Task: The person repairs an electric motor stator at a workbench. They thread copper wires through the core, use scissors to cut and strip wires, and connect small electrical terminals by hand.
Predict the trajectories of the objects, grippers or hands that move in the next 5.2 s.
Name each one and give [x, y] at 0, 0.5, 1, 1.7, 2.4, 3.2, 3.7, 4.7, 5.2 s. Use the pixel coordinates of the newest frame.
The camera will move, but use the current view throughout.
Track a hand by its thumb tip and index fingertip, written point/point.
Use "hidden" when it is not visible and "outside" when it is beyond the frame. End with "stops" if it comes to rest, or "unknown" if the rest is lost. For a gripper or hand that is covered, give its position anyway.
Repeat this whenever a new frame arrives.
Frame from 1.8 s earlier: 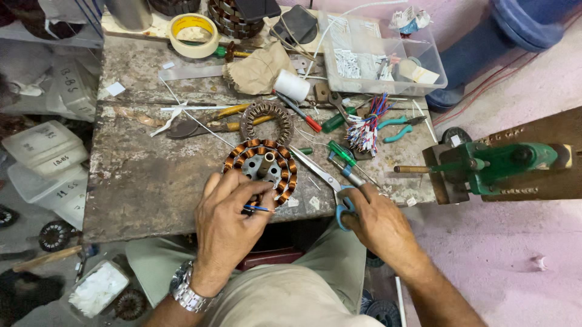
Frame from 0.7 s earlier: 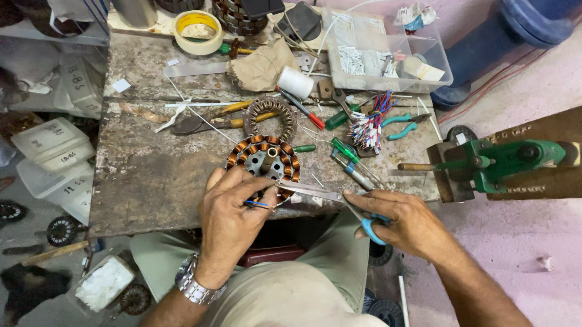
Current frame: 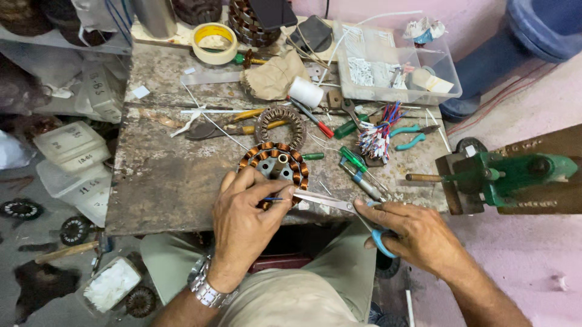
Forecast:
blue-handled scissors: [351, 208] [370, 214] [341, 186] [324, 188] stops
red, blue and white lead wires: [272, 199] [270, 199] [271, 199] [268, 202] [264, 210] stops
left hand: [289, 193]/[285, 183] [285, 190]/[282, 182] [288, 188]/[285, 180] [280, 196]/[274, 185] stops
right hand: [372, 245]/[355, 200] [375, 245]/[374, 200] [336, 203]/[332, 179] [320, 190]/[321, 182] [291, 188]/[297, 189] [293, 196]/[293, 191] [289, 197]/[289, 191] [291, 199]/[293, 193] [289, 190]/[290, 194]

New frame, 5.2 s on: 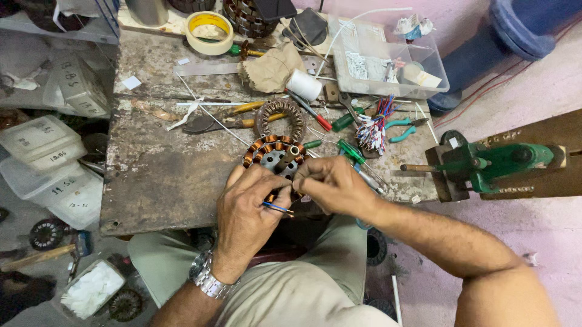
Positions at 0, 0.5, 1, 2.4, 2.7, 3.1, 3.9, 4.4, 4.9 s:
red, blue and white lead wires: [277, 207] [276, 207] [281, 191] [263, 235] [270, 214] [259, 201] [283, 197] stops
left hand: [289, 190]/[285, 182] [286, 190]/[284, 182] [280, 200]/[281, 180] [253, 211]/[252, 209] [257, 209]/[255, 208] [268, 198]/[266, 192] [275, 193]/[271, 180] stops
right hand: [298, 184]/[299, 187] [296, 190]/[299, 181] [305, 193]/[300, 177] [295, 210]/[291, 198] [293, 201]/[274, 179] [300, 191]/[298, 182] [287, 184]/[288, 176] [286, 180]/[287, 175] [288, 186]/[292, 176]

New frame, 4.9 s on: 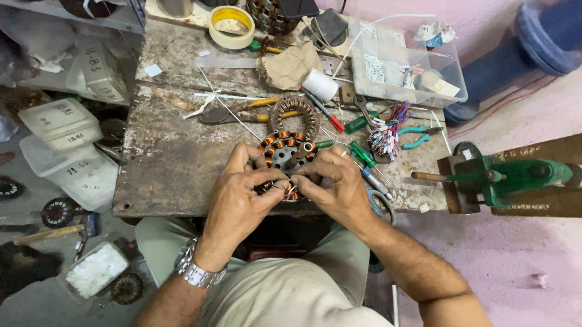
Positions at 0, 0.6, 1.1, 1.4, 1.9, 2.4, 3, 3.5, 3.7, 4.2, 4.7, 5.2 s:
right hand: [296, 182]/[301, 172] [291, 190]/[291, 178] [294, 178]/[298, 170] [296, 195]/[296, 184] [297, 185]/[301, 176] [296, 180]/[298, 170] [295, 178]/[297, 169] [294, 181]/[295, 170] [298, 183]/[301, 172] [294, 182]/[296, 169] stops

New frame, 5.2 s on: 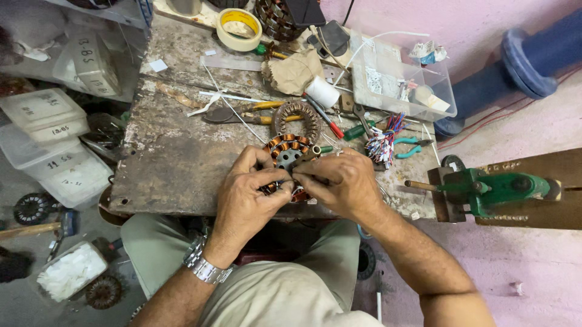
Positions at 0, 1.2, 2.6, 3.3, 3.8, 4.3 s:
right hand: [301, 182]/[300, 171] [302, 181]/[303, 170] [380, 213]/[376, 194] [393, 228]/[384, 194] [386, 224]/[370, 194] [389, 224]/[370, 193]

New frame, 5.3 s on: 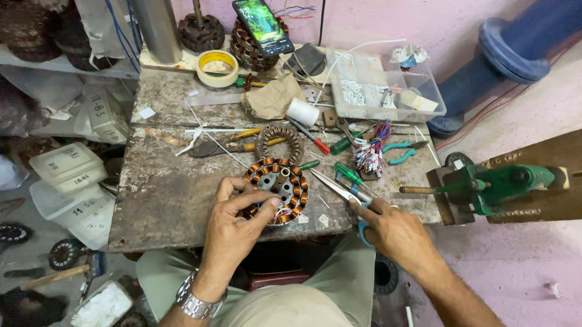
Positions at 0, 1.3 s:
blue-handled scissors: [351, 198] [346, 209]
red, blue and white lead wires: [282, 213] [270, 210]
right hand: [369, 235]/[354, 200] [321, 190]/[323, 179]

